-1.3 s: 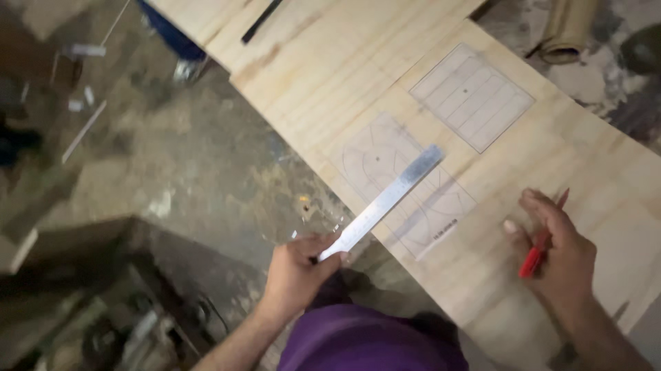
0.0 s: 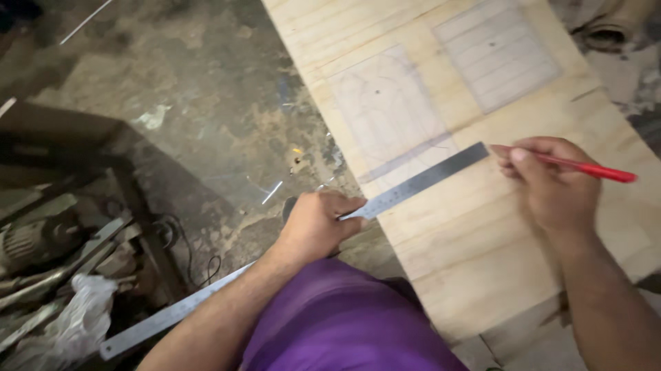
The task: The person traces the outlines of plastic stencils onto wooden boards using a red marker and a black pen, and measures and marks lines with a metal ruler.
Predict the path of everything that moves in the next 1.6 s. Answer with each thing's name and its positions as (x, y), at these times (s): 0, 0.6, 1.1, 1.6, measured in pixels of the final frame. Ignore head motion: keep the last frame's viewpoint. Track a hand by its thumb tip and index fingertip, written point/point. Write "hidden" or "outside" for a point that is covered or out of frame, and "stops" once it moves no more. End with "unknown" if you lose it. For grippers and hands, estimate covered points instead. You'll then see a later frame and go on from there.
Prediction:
long metal ruler: (387, 200) (394, 198) (385, 124) (471, 96)
red pencil: (568, 164) (555, 168) outside (540, 261)
left hand: (362, 224)/(362, 200) (361, 229)/(362, 203) (354, 184)/(355, 153) unknown
right hand: (519, 153)/(519, 146) (511, 155)/(508, 153) (620, 164)/(599, 149) (487, 252)/(513, 207)

